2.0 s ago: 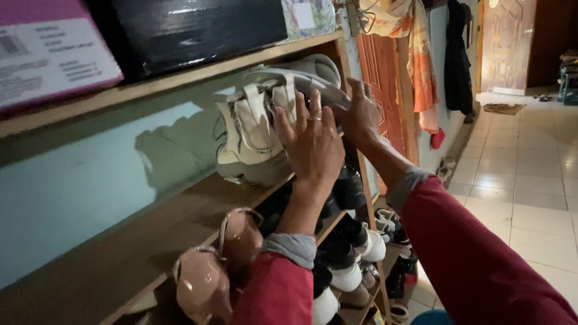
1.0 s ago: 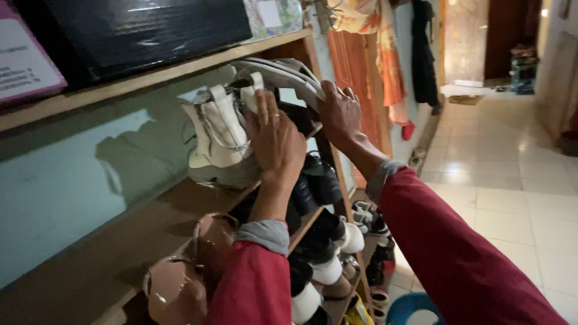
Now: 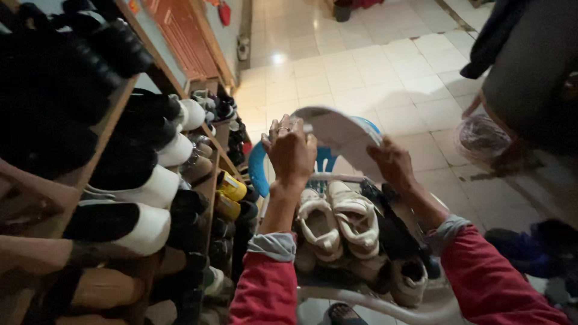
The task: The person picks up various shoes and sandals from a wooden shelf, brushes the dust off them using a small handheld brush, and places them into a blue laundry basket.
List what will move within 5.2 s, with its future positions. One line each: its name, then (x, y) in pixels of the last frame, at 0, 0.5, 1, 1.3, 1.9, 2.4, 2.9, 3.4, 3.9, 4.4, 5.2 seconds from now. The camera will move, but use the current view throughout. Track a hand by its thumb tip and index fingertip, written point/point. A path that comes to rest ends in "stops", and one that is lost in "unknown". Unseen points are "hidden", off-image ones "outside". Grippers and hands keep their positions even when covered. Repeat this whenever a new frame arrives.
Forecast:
pair of light grey flat sandals: (341, 137) (315, 167) (304, 156) (313, 161) (310, 165) (293, 176) (289, 181) stops
left hand: (312, 136)/(302, 119) (293, 148)/(283, 135) (280, 150)/(272, 141) (288, 151)/(280, 143) (282, 165)/(273, 154) (278, 165)/(268, 157) (244, 157)/(230, 146) (32, 16)/outside outside outside outside
right hand: (370, 145)/(376, 142) (334, 161)/(324, 151) (329, 147)/(316, 142) (330, 148)/(319, 151) (331, 152)/(332, 155) (308, 178)/(309, 178) (279, 176)/(270, 153) (79, 24)/outside outside outside outside

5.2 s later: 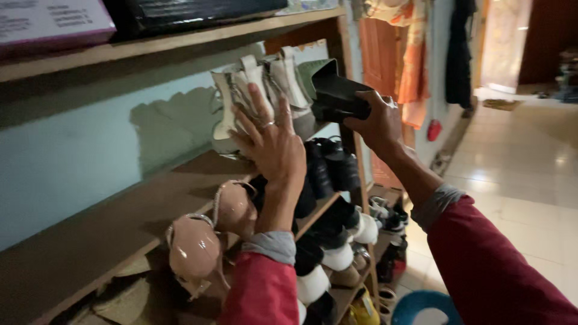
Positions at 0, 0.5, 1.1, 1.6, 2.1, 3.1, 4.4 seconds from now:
pair of black slides with green straps: (334, 90) (425, 161) outside outside outside outside hidden
pair of white ankle boots: (262, 104) (262, 104) hidden hidden hidden hidden (262, 86)
left hand: (283, 128)/(280, 95) (426, 188)/(389, 181) outside outside outside outside (268, 117)/(226, 87)
right hand: (348, 123)/(361, 94) (448, 201)/(478, 174) outside outside outside outside (290, 108)/(320, 75)

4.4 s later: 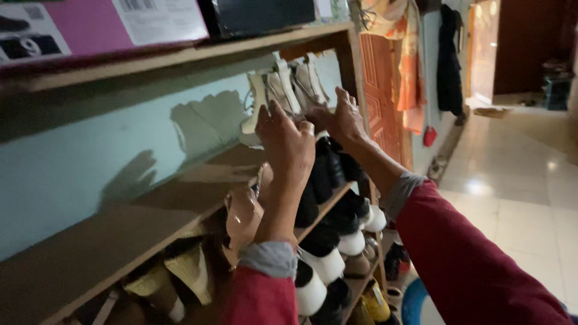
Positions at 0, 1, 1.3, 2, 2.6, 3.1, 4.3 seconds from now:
pair of white ankle boots: (287, 97) (319, 95) (338, 89) (522, 209) outside outside outside
left hand: (304, 119)/(272, 97) (342, 120)/(281, 97) (356, 127)/(308, 95) (558, 296)/(496, 233) outside outside outside
right hand: (314, 114)/(338, 87) (349, 116)/(364, 96) (361, 118)/(382, 92) (562, 286)/outside outside outside outside

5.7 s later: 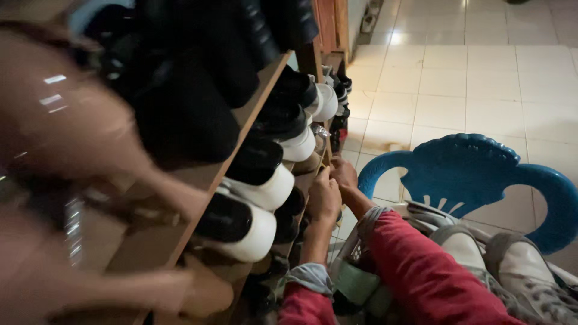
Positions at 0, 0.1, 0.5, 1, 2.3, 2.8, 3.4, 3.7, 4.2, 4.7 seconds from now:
wooden shoe brush with black bristles: hidden hidden hidden hidden (392, 16) outside outside outside outside outside
small metal hair clip: hidden hidden hidden hidden outside outside outside outside outside (336, 98)
left hand: (331, 181)/(328, 169) (335, 158)/(332, 152) (337, 133)/(330, 124) (331, 139)/(323, 134) outside outside outside outside outside (321, 162)/(307, 133)
right hand: (330, 168)/(332, 159) (330, 161)/(331, 155) (326, 145)/(329, 137) (318, 145)/(319, 140) (416, 11)/(423, 22) outside outside outside outside (465, 44)/(447, 29)

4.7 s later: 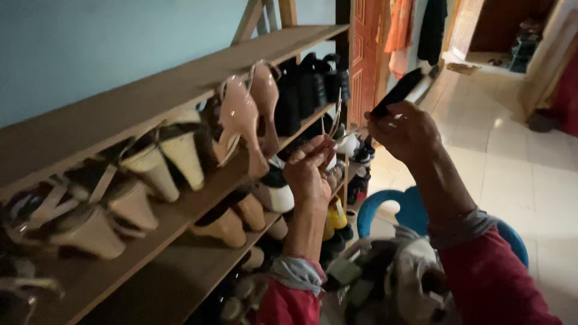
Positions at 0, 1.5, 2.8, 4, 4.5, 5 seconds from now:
wooden shoe brush with black bristles: (402, 93) outside outside (243, 263) (315, 114) (333, 32)
small metal hair clip: (332, 125) outside outside outside hidden hidden
left hand: (325, 150)/(323, 139) outside outside (181, 308)/(180, 277) (257, 170)/(256, 159) (317, 80)/(313, 74)
right hand: (391, 128)/(384, 121) outside outside (258, 267)/(254, 253) (319, 120)/(310, 94) (331, 30)/(330, 28)

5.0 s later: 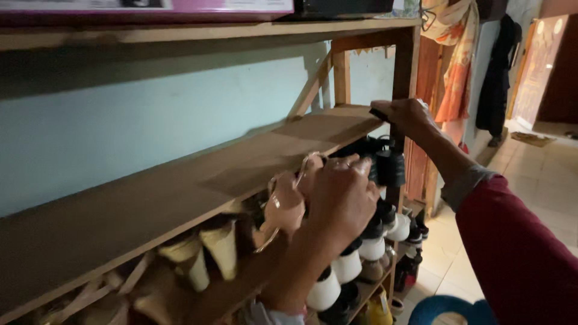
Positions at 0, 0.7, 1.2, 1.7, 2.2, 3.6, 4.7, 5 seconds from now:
wooden shoe brush with black bristles: (385, 113) (353, 98) (329, 103) (324, 109) (348, 82) (243, 142) (278, 137) (171, 154)
left hand: (368, 183)/(364, 172) (376, 160)/(372, 149) (353, 153)/(346, 136) (352, 166)/(343, 151) (363, 155)/(351, 138) (334, 145)/(317, 135) (231, 171)/(222, 163) (197, 184)/(186, 179)
right hand: (382, 111)/(381, 109) (354, 102)/(345, 99) (336, 106)/(320, 102) (317, 111)/(321, 113) (347, 93)/(336, 81) (269, 128)/(277, 128) (278, 136)/(291, 135) (206, 156)/(208, 153)

